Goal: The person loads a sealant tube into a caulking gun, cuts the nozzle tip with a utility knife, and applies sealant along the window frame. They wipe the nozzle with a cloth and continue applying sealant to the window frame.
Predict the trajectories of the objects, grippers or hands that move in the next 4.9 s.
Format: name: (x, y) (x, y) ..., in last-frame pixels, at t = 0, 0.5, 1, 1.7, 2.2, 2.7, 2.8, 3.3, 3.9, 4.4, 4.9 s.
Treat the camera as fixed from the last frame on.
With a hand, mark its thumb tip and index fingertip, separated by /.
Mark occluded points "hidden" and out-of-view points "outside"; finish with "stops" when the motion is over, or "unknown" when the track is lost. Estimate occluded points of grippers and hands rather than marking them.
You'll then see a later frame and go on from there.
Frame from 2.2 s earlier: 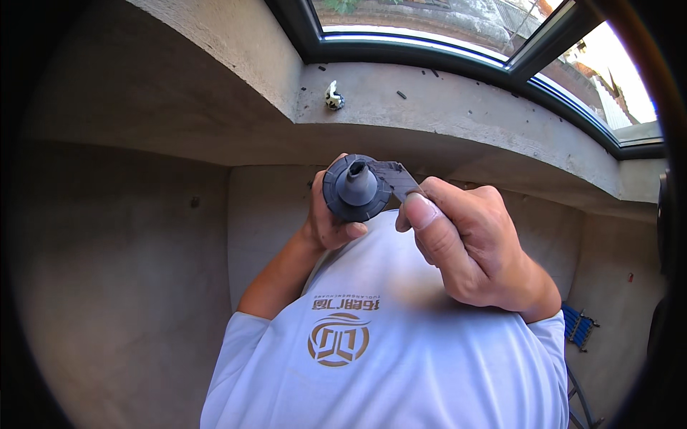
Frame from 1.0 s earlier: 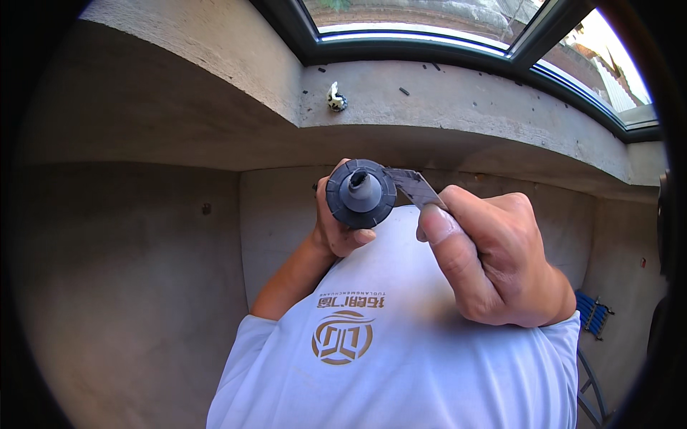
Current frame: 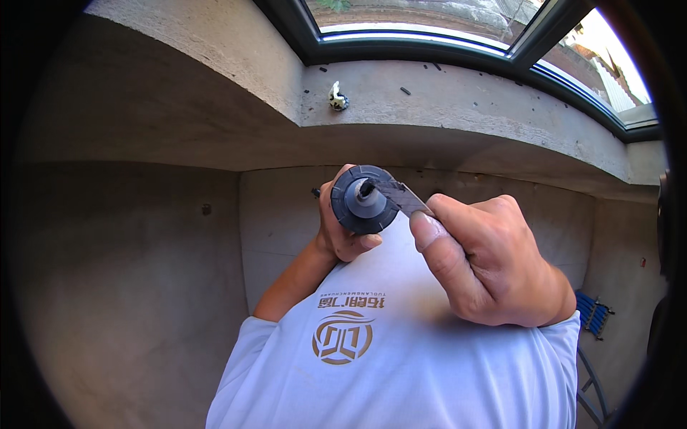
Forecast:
black caulking gun: (365, 201) (366, 208) (365, 212) (368, 215) (367, 219) (370, 218) (370, 218) (362, 214) (368, 215) (366, 218) (368, 223)
black utility knife: (420, 209) (419, 220) (419, 228) (422, 235) (421, 240) (423, 239) (424, 238) (444, 239) (421, 249) (416, 253) (419, 262)
left hand: (379, 239)/(378, 184) (380, 247)/(378, 189) (379, 251)/(380, 195) (381, 256)/(381, 199) (382, 258)/(381, 201) (386, 257)/(383, 201) (386, 256)/(385, 202) (379, 253)/(379, 199) (380, 250)/(381, 198) (379, 256)/(376, 193) (379, 261)/(377, 198)
right hand: (424, 230)/(441, 251) (425, 242)/(442, 260) (427, 249)/(442, 266) (429, 257)/(439, 266) (426, 261)/(440, 274) (430, 260)/(441, 272) (432, 259)/(443, 271) (447, 260)/(455, 269) (442, 257)/(460, 257) (438, 258)/(456, 259) (441, 263)/(463, 278)

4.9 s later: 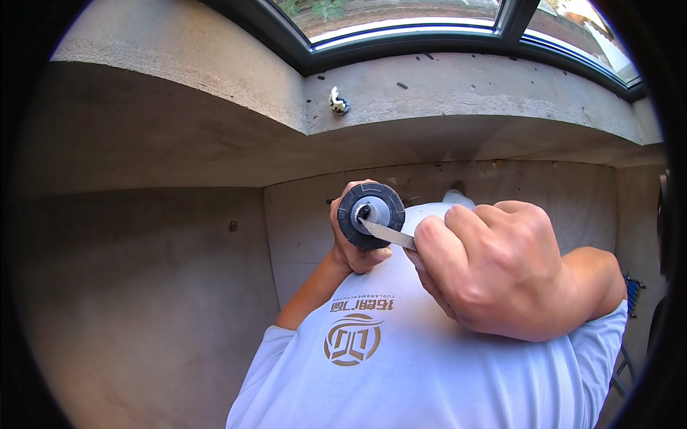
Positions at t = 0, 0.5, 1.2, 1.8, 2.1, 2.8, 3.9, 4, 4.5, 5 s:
black caulking gun: (371, 216) (371, 217) (360, 195) (324, 205) (315, 232) (302, 225) (468, 206) (476, 203) (485, 181) (437, 104)
black utility knife: (410, 242) (413, 245) (432, 143) (438, 145) (413, 114) (399, 95) stops
left hand: (384, 251)/(380, 191) (387, 252)/(380, 194) (366, 233)/(369, 176) (317, 221)/(326, 179) (308, 245)/(307, 208) (267, 245)/(269, 209) (381, 135)/(407, 136) (428, 143)/(433, 138) (447, 109)/(445, 123) (382, 39)/(381, 48)
right hand: (437, 243)/(459, 255) (441, 248)/(463, 261) (429, 155)/(446, 147) (444, 158)/(442, 145) (422, 125)/(412, 111) (443, 209)/(443, 208) (490, 262)/(495, 242) (497, 261)/(504, 242) (505, 270)/(505, 256) (476, 231)/(481, 215)

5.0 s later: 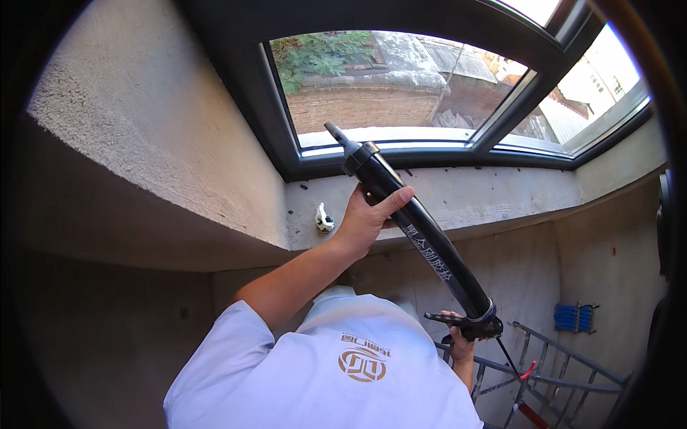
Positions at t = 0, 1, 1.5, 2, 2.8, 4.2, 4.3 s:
black caulking gun: (427, 236) (426, 267) (469, 331) (463, 394) (446, 396) (449, 304) (447, 303)
left hand: (408, 189)/(393, 185) (400, 235)/(398, 221) (479, 370)/(491, 310) outside/(499, 400) (485, 382)/(474, 370) (450, 233)/(432, 238) (445, 223)/(429, 230)
right hand: (449, 329)/(451, 314) (465, 338)/(467, 326) (440, 371)/(440, 362) (424, 415)/(426, 405) outside/(407, 428) (450, 399)/(458, 372) (451, 396)/(458, 369)

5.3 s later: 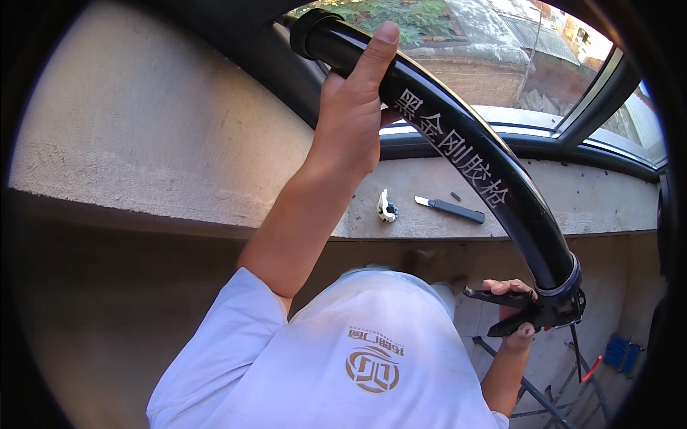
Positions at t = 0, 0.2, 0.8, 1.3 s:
right hand: (527, 333)/(509, 288) (521, 336)/(512, 296) (547, 344)/(521, 306) (561, 350)/(526, 318)

